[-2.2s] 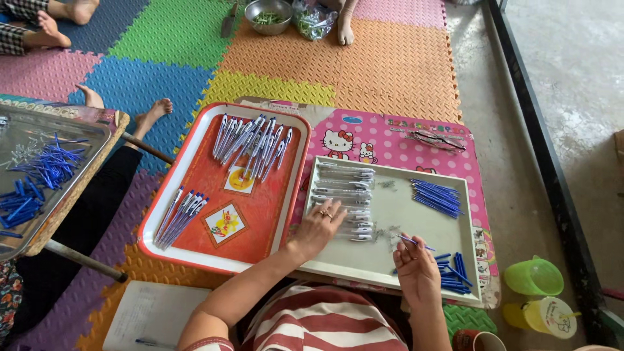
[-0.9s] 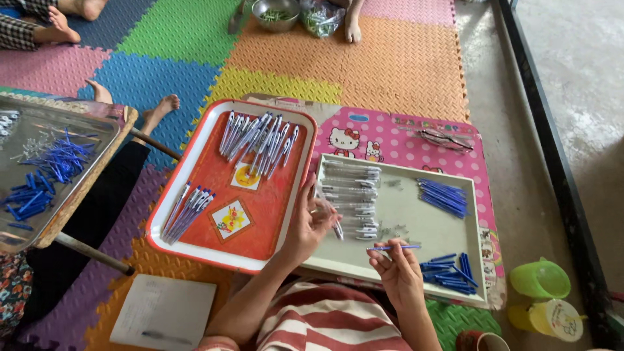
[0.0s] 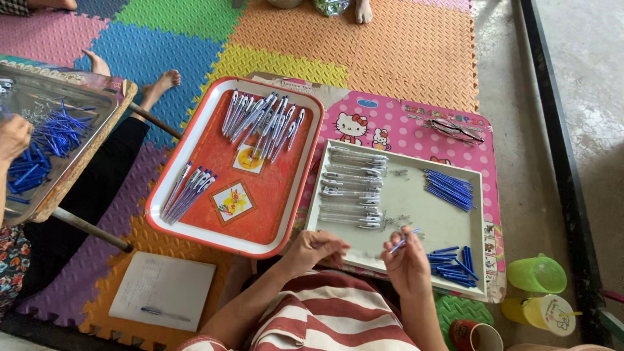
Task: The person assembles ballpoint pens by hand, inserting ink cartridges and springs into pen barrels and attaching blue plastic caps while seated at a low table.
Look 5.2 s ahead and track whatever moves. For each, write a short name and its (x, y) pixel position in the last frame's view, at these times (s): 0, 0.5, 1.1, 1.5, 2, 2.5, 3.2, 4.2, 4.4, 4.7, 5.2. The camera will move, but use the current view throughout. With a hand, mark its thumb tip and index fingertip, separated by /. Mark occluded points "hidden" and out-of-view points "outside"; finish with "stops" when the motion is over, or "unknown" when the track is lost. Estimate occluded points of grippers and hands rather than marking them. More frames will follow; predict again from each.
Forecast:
thin blue ink cartridge: (403, 242) (390, 241) (421, 221) (402, 215) hidden hidden hidden hidden hidden hidden hidden
clear pen barrel with white clip: (349, 241) (359, 264) (359, 231) (359, 231) (359, 222) (321, 208) (347, 227) (357, 216) (369, 223) stops
blue plastic pen cap piece: hidden hidden hidden hidden hidden hidden (448, 241) (388, 226) (413, 213) (405, 214) (398, 206)
left hand: (339, 247)/(349, 247) (348, 269)/(368, 256) (354, 242)/(362, 223) (354, 238)/(363, 224) (349, 231)/(354, 220) (318, 200)/(319, 188) (348, 222)/(351, 211) (371, 230)/(372, 220) (366, 232)/(374, 222) stops
right hand: (406, 240)/(401, 232) (395, 239)/(384, 233) (424, 222)/(413, 215) (389, 219)/(406, 191) (377, 227)/(381, 196) (438, 258)/(433, 250) (441, 251)/(437, 238) (391, 228)/(384, 219) (416, 216)/(408, 210) (406, 216)/(399, 211) (395, 208)/(393, 191)

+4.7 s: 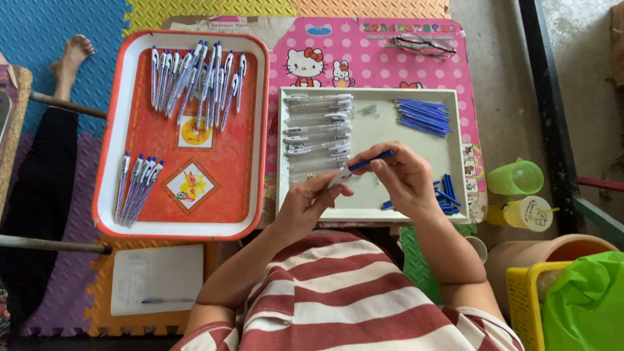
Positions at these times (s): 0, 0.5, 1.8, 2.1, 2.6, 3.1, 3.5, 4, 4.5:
clear pen barrel with white clip: (337, 179) (337, 180) (336, 171) (340, 182) (333, 199) (327, 202) (323, 213) (328, 206) (139, 179)
blue plastic pen cap piece: (371, 160) (363, 154) hidden (360, 172) (349, 184) (340, 195) (339, 198) (337, 201) (160, 155)
left hand: (339, 192)/(346, 176) (337, 191)/(346, 175) (337, 185)/(345, 179) (334, 186)/(341, 181) (338, 197)/(345, 186) (334, 202)/(341, 201) (329, 210)/(337, 192) (332, 211)/(339, 202) (162, 184)/(156, 171)
right hand: (373, 163)/(364, 158) (359, 156)/(354, 137) (332, 176)/(350, 128) (367, 170)/(349, 136) (367, 178)/(340, 177) (339, 196)/(333, 174) (357, 194)/(328, 198) (331, 205)/(333, 186) (392, 182)/(405, 157)

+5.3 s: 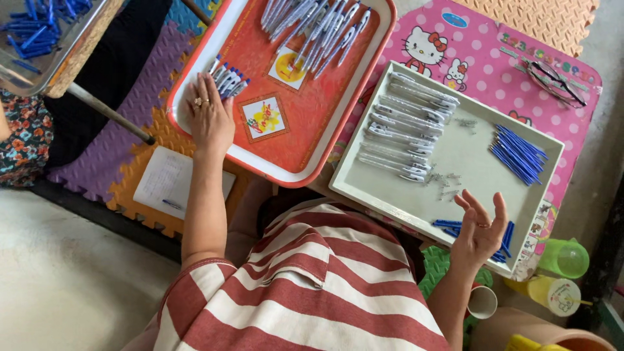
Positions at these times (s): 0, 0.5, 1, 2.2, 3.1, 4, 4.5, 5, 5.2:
clear pen barrel with white clip: (232, 93) (227, 99) (222, 105) stops
thin blue ink cartridge: hidden hidden hidden (511, 195) (466, 223) (497, 216) (478, 214) (462, 198) hidden
clear pen barrel with white clip: (392, 169) (392, 169) (392, 169) (392, 169) (392, 169) (391, 172) (415, 189) (417, 204) (401, 198)
small metal spring: hidden hidden hidden (443, 185) (429, 207) (439, 202) (444, 200) hidden hidden
left hand: (230, 98)/(206, 75) (258, 96)/(236, 64) (435, 179)/(446, 176) (438, 195)/(445, 186) (427, 213)/(438, 199) (382, 172)/(386, 167) (396, 184)/(411, 181) (398, 211)/(413, 204) (385, 208)/(397, 200)
right hand: (472, 210)/(499, 195) (500, 216)/(535, 205) (510, 220)/(520, 209) (487, 214)/(507, 194) (466, 225)/(470, 221) (506, 226)/(509, 216) (489, 221)/(490, 215) (445, 198)/(473, 185) (426, 201)/(430, 179)

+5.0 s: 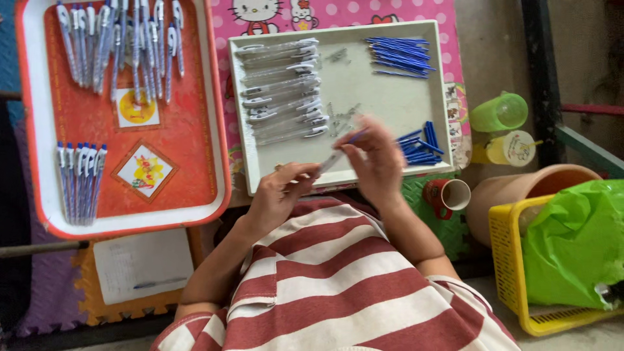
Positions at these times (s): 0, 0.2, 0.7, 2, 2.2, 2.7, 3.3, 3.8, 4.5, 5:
clear pen barrel with white clip: (327, 164) (313, 166) (267, 167) (293, 158) (290, 155) (304, 165) (300, 166) (295, 158) (295, 153) (296, 152)
blue plastic pen cap piece: hidden hidden hidden (321, 170) (315, 174) (328, 142) (323, 140) (307, 134) (308, 129) (312, 128)
left hand: (314, 180)/(322, 167) (303, 184)/(309, 170) (266, 178)/(267, 164) (302, 172)/(294, 156) (299, 172)/(294, 159) (299, 180)/(302, 167) (298, 181)/(303, 170) (294, 179)/(298, 167) (291, 177)/(292, 158) (291, 174)/(287, 157)
right hand: (343, 145)/(355, 120) (325, 161)/(314, 139) (421, 130)/(411, 130) (333, 177)/(332, 169) (331, 176)/(326, 170) (339, 130)/(336, 122) (326, 132)/(324, 126) (309, 121)/(302, 125) (309, 121)/(298, 126) (293, 165)/(282, 104)

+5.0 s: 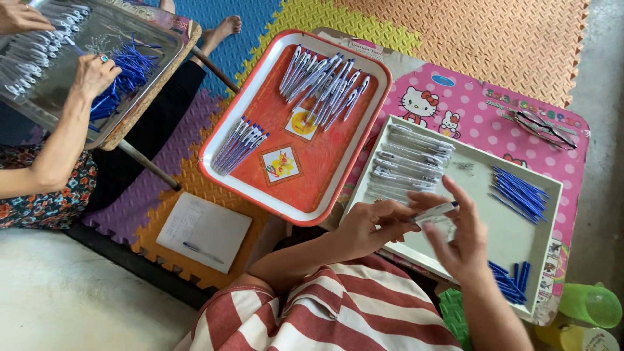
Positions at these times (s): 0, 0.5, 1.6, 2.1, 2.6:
clear pen barrel with white clip: (429, 214) (420, 217) (418, 226) (421, 236) (415, 235)
blue plastic pen cap piece: (454, 204) (445, 210) (440, 224) (442, 236) (439, 233)
left hand: (413, 227)/(417, 213) (405, 227)/(410, 216) (402, 232)/(408, 227) (404, 239)/(412, 234) (400, 239)/(409, 235)
right hand: (423, 221)/(446, 177) (421, 231)/(441, 181) (416, 233)/(415, 204) (428, 232)/(408, 221) (431, 240)/(403, 219)

